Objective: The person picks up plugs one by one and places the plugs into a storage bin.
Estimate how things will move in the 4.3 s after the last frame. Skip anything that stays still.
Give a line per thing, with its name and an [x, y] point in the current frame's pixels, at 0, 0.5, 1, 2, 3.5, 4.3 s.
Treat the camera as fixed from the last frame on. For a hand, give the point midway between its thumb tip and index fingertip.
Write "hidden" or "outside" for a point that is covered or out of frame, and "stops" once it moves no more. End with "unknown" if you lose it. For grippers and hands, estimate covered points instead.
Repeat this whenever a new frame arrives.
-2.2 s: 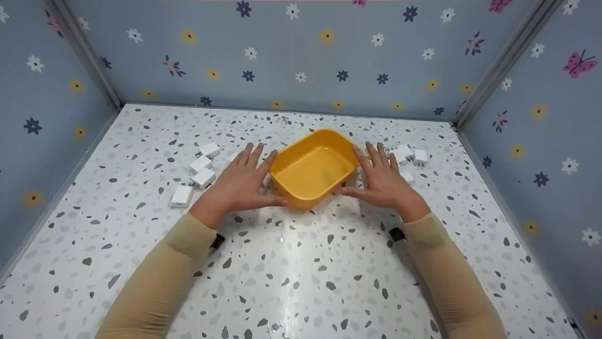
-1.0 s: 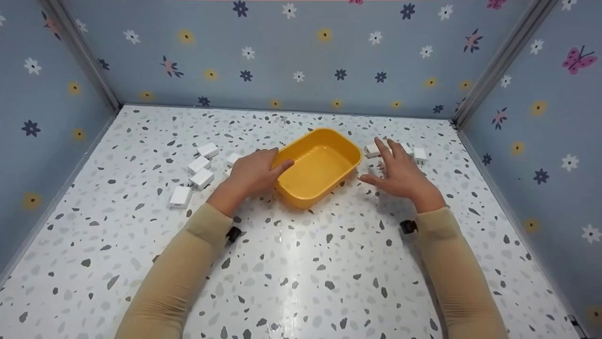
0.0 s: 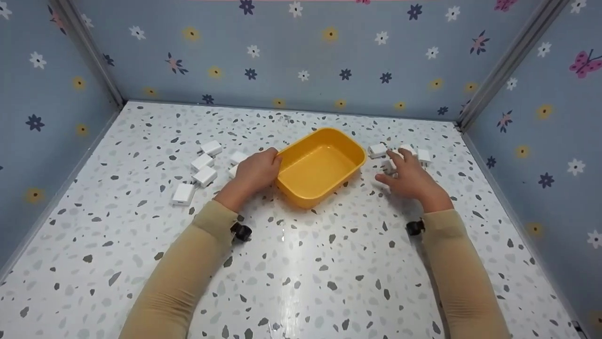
white plug adapter: [391, 165] [391, 167] [388, 169] [381, 173] [370, 156] [339, 153]
right hand: [374, 158] [379, 165] [376, 169] [366, 175] [353, 151] [326, 151]

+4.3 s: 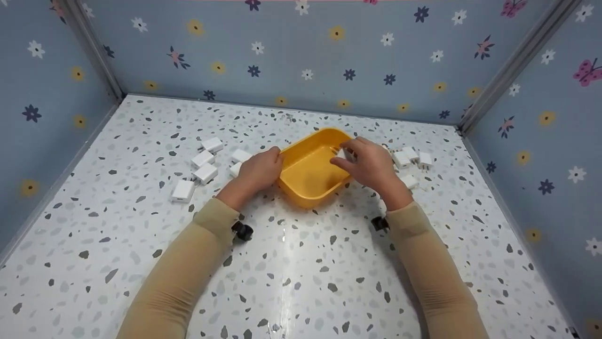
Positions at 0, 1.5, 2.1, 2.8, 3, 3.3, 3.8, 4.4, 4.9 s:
white plug adapter: [342, 153] [319, 176] [318, 180] [309, 186] [306, 188] stops
right hand: [329, 151] [307, 176] [308, 181] [303, 186] [301, 188] [299, 188] [299, 188] [296, 186] [303, 178]

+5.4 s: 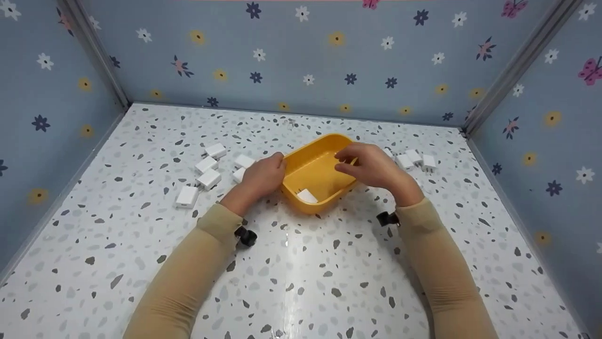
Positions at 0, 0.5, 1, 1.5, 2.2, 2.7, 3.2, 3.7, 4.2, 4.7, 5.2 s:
white plug adapter: [411, 185] [411, 185] hidden hidden [408, 185] [406, 184] [402, 182] [397, 175] [392, 167] [391, 160] [381, 155]
right hand: [328, 160] [363, 156] [377, 157] [388, 166] [397, 184] [398, 183] [393, 179] [385, 174] [381, 168] [379, 159] [370, 154]

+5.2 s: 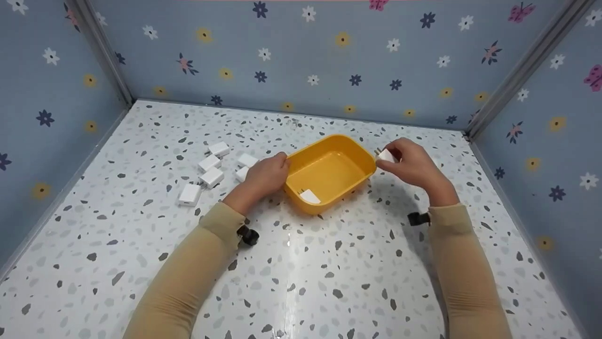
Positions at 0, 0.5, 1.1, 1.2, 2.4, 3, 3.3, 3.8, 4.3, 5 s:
white plug adapter: [386, 157] [366, 158] [344, 167] [341, 168] [322, 184] [321, 186] [321, 186] [319, 188] [318, 191] [321, 193]
right hand: [374, 156] [354, 154] [333, 165] [331, 167] [314, 185] [314, 185] [313, 185] [313, 186] [312, 185] [326, 160]

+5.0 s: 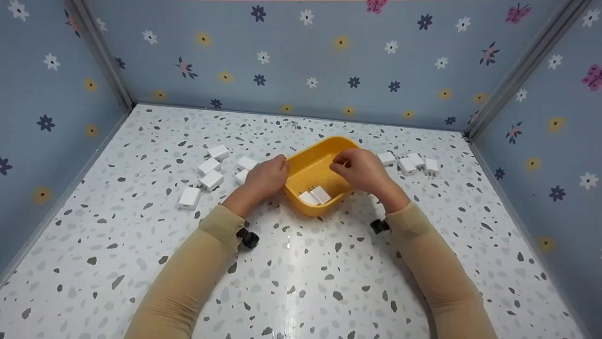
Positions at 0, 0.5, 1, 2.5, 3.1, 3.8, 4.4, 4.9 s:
right hand: [325, 162] [352, 140] [366, 136] [373, 149] [372, 152] [371, 157] stops

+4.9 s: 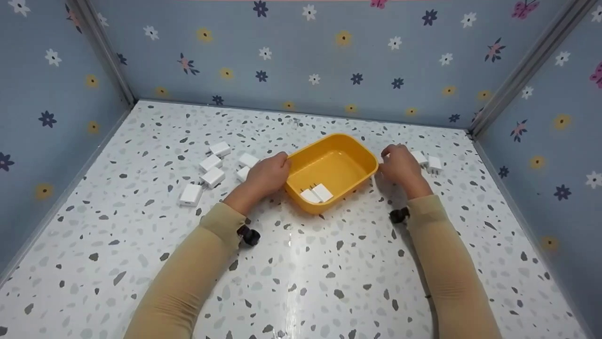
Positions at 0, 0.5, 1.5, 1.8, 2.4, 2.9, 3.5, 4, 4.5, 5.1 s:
white plug adapter: [387, 155] [387, 155] [386, 151] [386, 148] [385, 146] [384, 146] [382, 145] [376, 143] [370, 142] [352, 156]
right hand: [375, 156] [375, 156] [375, 148] [378, 144] [377, 142] [376, 142] [373, 142] [367, 138] [360, 139] [343, 154]

